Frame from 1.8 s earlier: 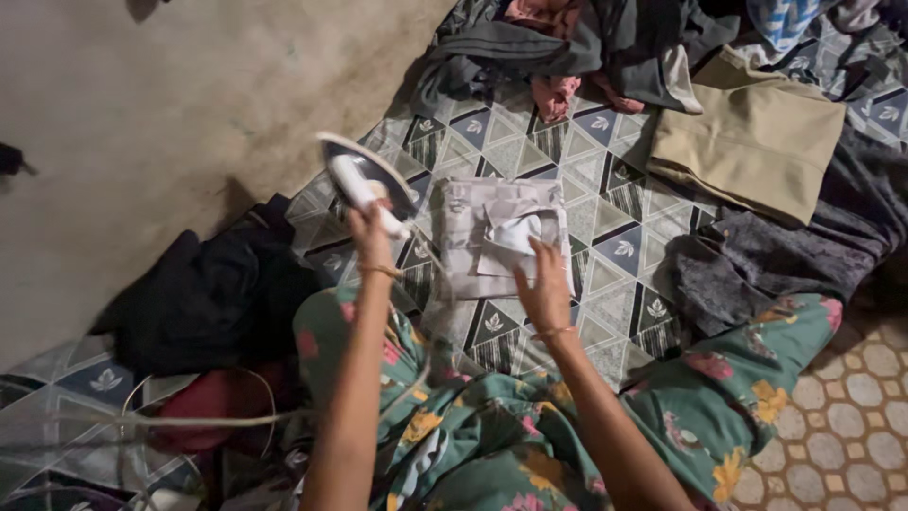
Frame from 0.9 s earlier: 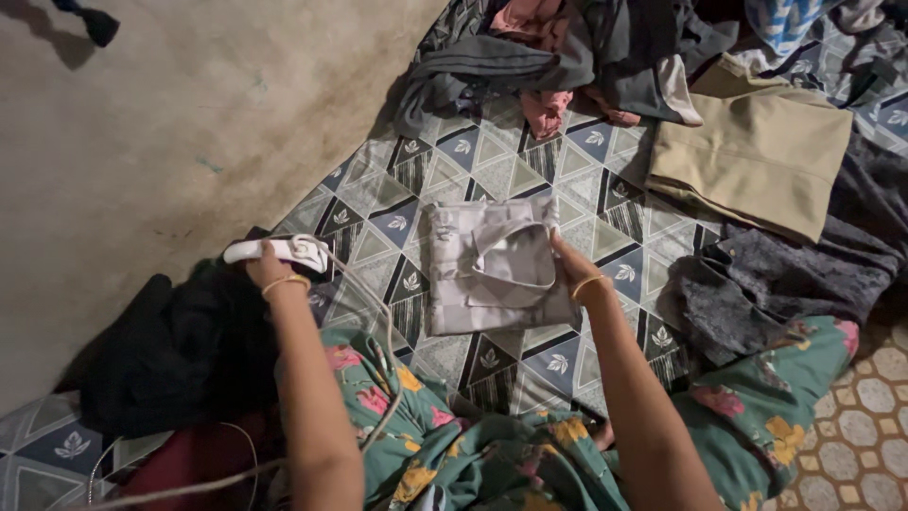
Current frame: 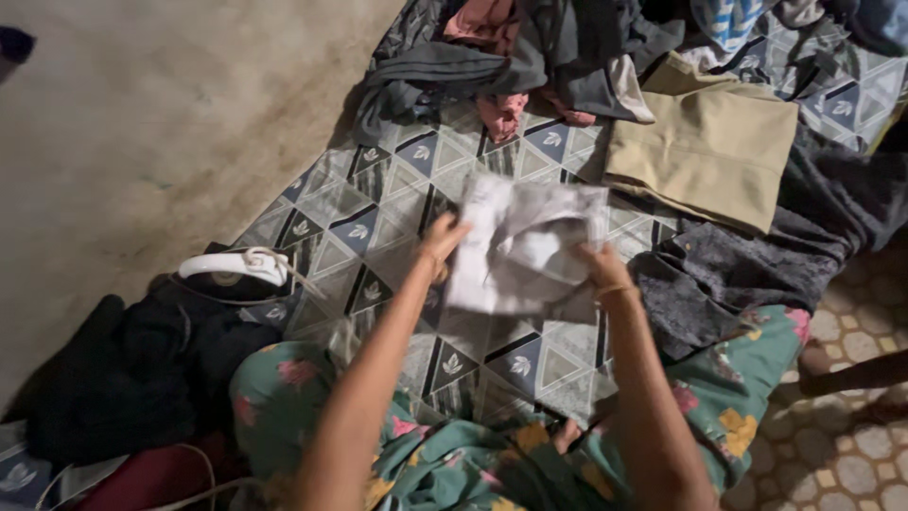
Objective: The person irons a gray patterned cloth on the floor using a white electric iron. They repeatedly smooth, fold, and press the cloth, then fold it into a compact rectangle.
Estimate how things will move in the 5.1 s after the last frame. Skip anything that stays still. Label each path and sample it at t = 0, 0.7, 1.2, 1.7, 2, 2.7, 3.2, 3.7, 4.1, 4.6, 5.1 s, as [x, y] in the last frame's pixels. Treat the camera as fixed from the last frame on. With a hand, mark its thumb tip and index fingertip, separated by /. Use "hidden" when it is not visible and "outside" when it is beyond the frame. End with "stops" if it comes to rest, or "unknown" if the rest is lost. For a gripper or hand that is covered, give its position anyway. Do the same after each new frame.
folded light gray collared shirt: [528, 248] [685, 162] stops
dark gray patterned shirt: [752, 255] [799, 248] [802, 248] [626, 424] [479, 389] [424, 329] [406, 326] [403, 300] [406, 292] [437, 335] [435, 350]
left hand: [472, 227]/[466, 220] [516, 260]/[506, 227] [508, 316]/[505, 298] [538, 359]/[536, 299] [433, 312]/[417, 277] [370, 316]/[350, 288] [270, 197]/[240, 180] [347, 299]/[322, 283] [287, 217]/[292, 228] [397, 238]/[403, 229] [452, 298]/[446, 260]
right hand: [575, 244]/[571, 240] [669, 262]/[715, 250] [774, 277]/[766, 285] [458, 411]/[496, 408] [291, 510]/[302, 454] [531, 350]/[542, 323] [574, 274]/[565, 280] [539, 320]/[541, 315] [473, 346]/[474, 333] [440, 317]/[455, 280] [499, 280]/[502, 260]

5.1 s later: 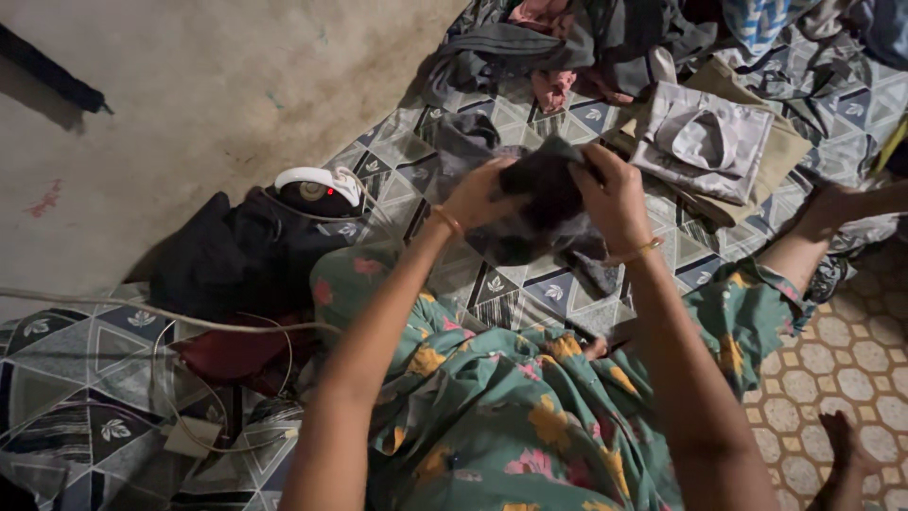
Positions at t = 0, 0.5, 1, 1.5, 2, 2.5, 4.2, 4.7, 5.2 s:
dark gray patterned shirt: [528, 199] [520, 202] [502, 202] [479, 227] [490, 225] [497, 216] [551, 35] [537, 163] [508, 212]
left hand: [525, 193]/[524, 163] [434, 144]/[428, 122] [426, 195]/[383, 158] [364, 248]/[365, 241] [435, 304]/[437, 288] [407, 193]/[411, 185] outside [359, 342]/[371, 315] [425, 207]/[418, 195]
right hand: [570, 170]/[573, 157] [482, 272]/[517, 238] [513, 228]/[518, 215] [526, 264]/[534, 238] [570, 253]/[572, 248] [566, 234]/[564, 231] [801, 51]/[783, 46] [663, 266]/[659, 263] [631, 265]/[631, 262]

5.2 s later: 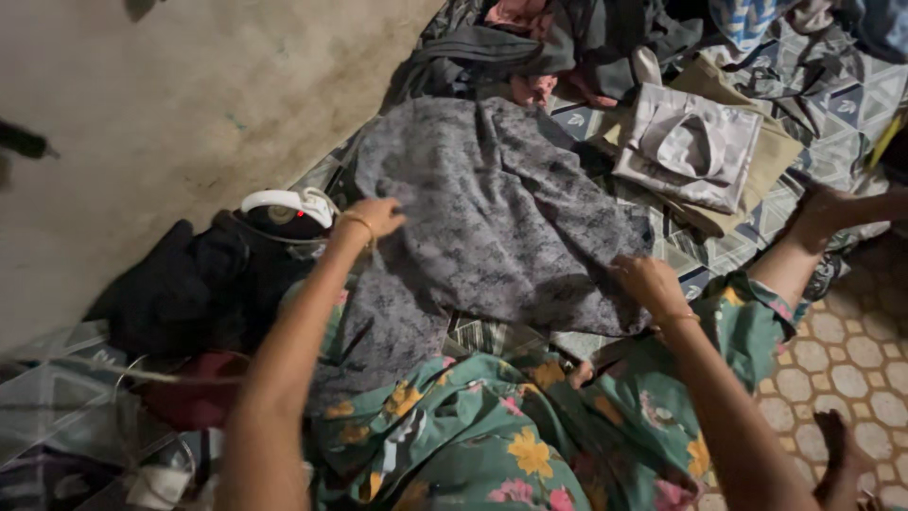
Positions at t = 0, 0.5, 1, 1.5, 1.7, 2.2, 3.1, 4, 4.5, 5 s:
folded light gray collared shirt: [688, 146] [688, 146] [688, 146] [729, 150] [726, 151] [719, 148] stops
folded khaki trousers: [702, 159] [702, 159] [702, 159] [735, 145] [730, 142] [722, 152] stops
dark gray patterned shirt: [490, 220] [501, 223] [494, 222] [510, 232] [510, 232] [507, 242] [530, 242] [511, 220] [515, 201] [501, 204]
left hand: [403, 219]/[396, 205] [395, 223]/[391, 223] [434, 223]/[383, 211] [434, 229]/[382, 217] [432, 231]/[394, 228] [408, 130]/[386, 126] [438, 158]/[440, 153] [409, 134]/[385, 128] [467, 156]/[447, 121] [426, 233]/[402, 208]
right hand: [618, 273]/[618, 269] [673, 235]/[682, 246] [676, 180]/[661, 186] [761, 158]/[754, 162] [758, 173]/[787, 182] [529, 143]/[540, 146] [672, 134]/[664, 138] [613, 127]/[645, 119] [526, 166]/[554, 138] [643, 249]/[672, 235]

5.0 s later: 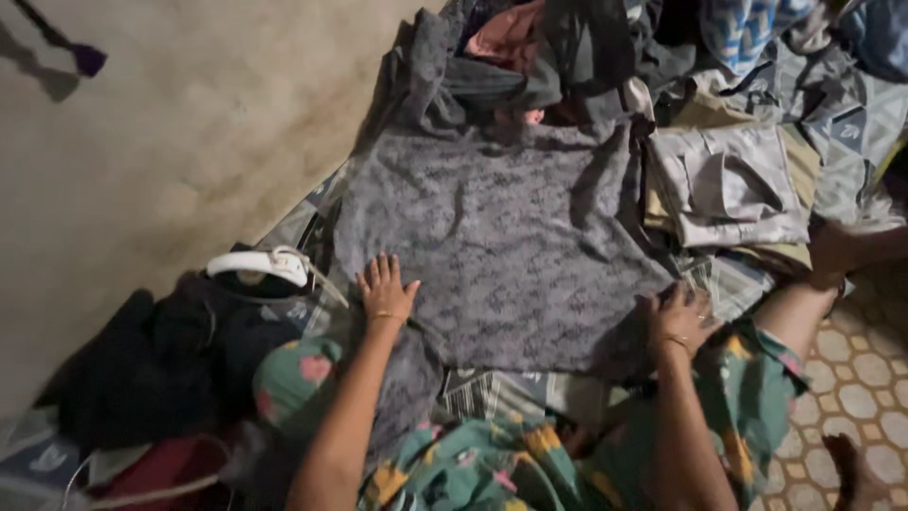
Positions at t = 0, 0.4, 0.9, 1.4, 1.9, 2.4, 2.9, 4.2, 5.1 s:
folded light gray collared shirt: [728, 185] [728, 185] [728, 185] [728, 185] [728, 185] [728, 185] [728, 185] [762, 183] [754, 181]
folded khaki trousers: [732, 185] [732, 185] [732, 185] [732, 185] [732, 185] [732, 185] [732, 185] [758, 189] [744, 178]
dark gray patterned shirt: [497, 248] [511, 252] [500, 257] [500, 255] [502, 252] [502, 245] [503, 253] [517, 248] [517, 248]
left hand: [418, 280]/[393, 254] [435, 314]/[407, 282] [353, 303]/[339, 293] [346, 321]/[342, 318] [428, 293]/[406, 269] [429, 293]/[405, 270] [426, 279]/[403, 256] [442, 251]/[419, 228] [438, 249]/[416, 227]
right hand: [651, 297]/[682, 283] [687, 312]/[700, 316] [575, 296]/[596, 276] [513, 315]/[529, 285] [461, 312]/[479, 279] [679, 299]/[716, 303] [648, 279]/[674, 269] [835, 206]/[801, 186] [466, 264]/[472, 230]

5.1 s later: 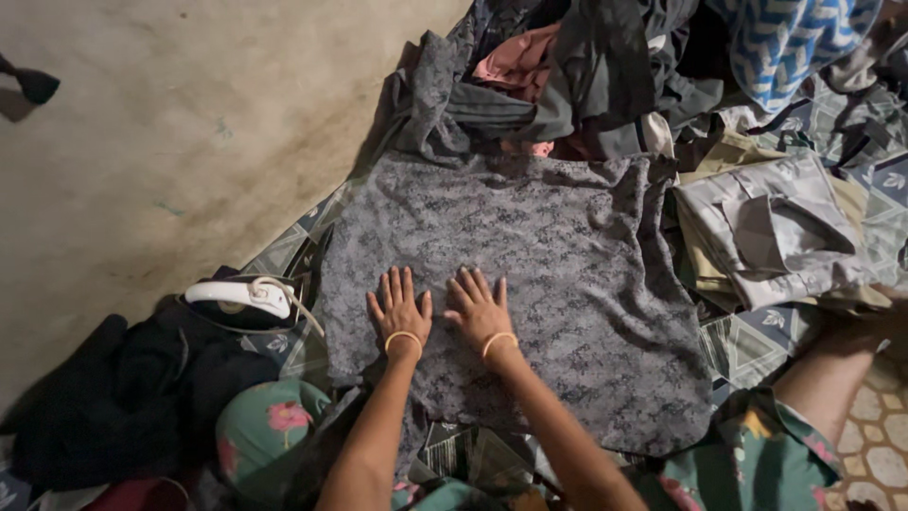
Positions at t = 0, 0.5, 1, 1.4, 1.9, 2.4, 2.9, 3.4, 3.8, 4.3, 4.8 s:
white electric iron: [238, 304] [238, 304] [238, 304] [238, 304] [238, 304] [239, 292] [205, 276] [399, 289] [539, 415] [448, 380] [573, 395]
dark gray patterned shirt: [511, 298] [502, 298] [510, 302] [510, 302] [510, 302] [510, 302] [510, 302] [510, 302] [510, 302] [510, 302] [462, 334]
left hand: [426, 292]/[404, 268] [430, 295]/[406, 270] [426, 299]/[403, 272] [425, 298]/[401, 272] [429, 295]/[404, 270] [278, 270]/[261, 275] [228, 260]/[221, 262] [386, 386]/[380, 361] [431, 449]/[430, 418] [356, 453]/[332, 411] [38, 449]/[42, 416]
right hand: [455, 311]/[463, 274] [669, 215]/[683, 223] [609, 215]/[618, 195] [506, 228]/[517, 201] [444, 360]/[455, 325] [653, 367]/[664, 359] [627, 456]/[631, 439] [473, 470]/[486, 424] [543, 406]/[536, 397] [501, 386]/[489, 362] [626, 367]/[603, 354]

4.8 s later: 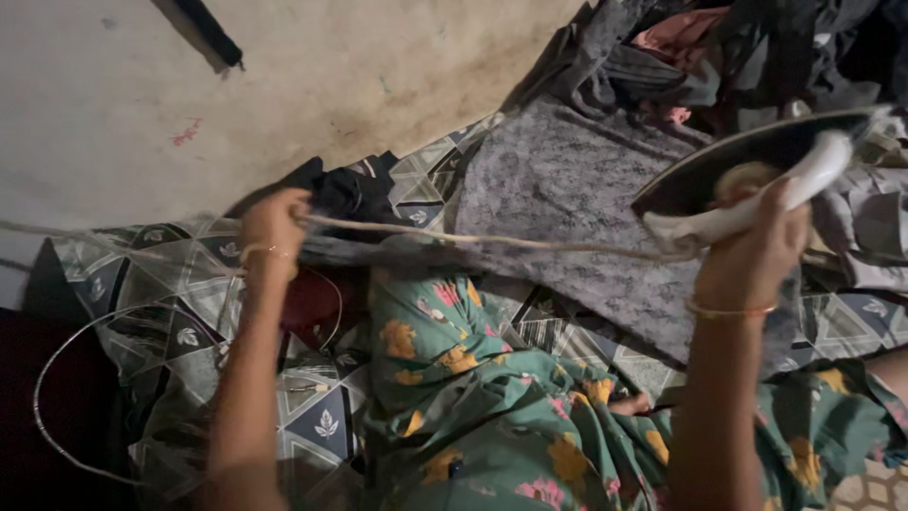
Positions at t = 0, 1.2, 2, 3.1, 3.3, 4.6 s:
white electric iron: [752, 182] [716, 270] [607, 256] [448, 218] [538, 259] [545, 256]
dark gray patterned shirt: [596, 227] [602, 227] [611, 228] [600, 191] [600, 191] [611, 222]
left hand: [296, 213]/[303, 192] [475, 294]/[474, 282] [460, 232]/[445, 223] [422, 176]/[404, 149] [451, 197]/[427, 170] [463, 245]/[449, 195]
right hand: [785, 187]/[765, 186] [750, 253]/[734, 279] [592, 249]/[617, 238] [446, 200]/[447, 184] [519, 239]/[518, 216] [760, 357]/[778, 375]

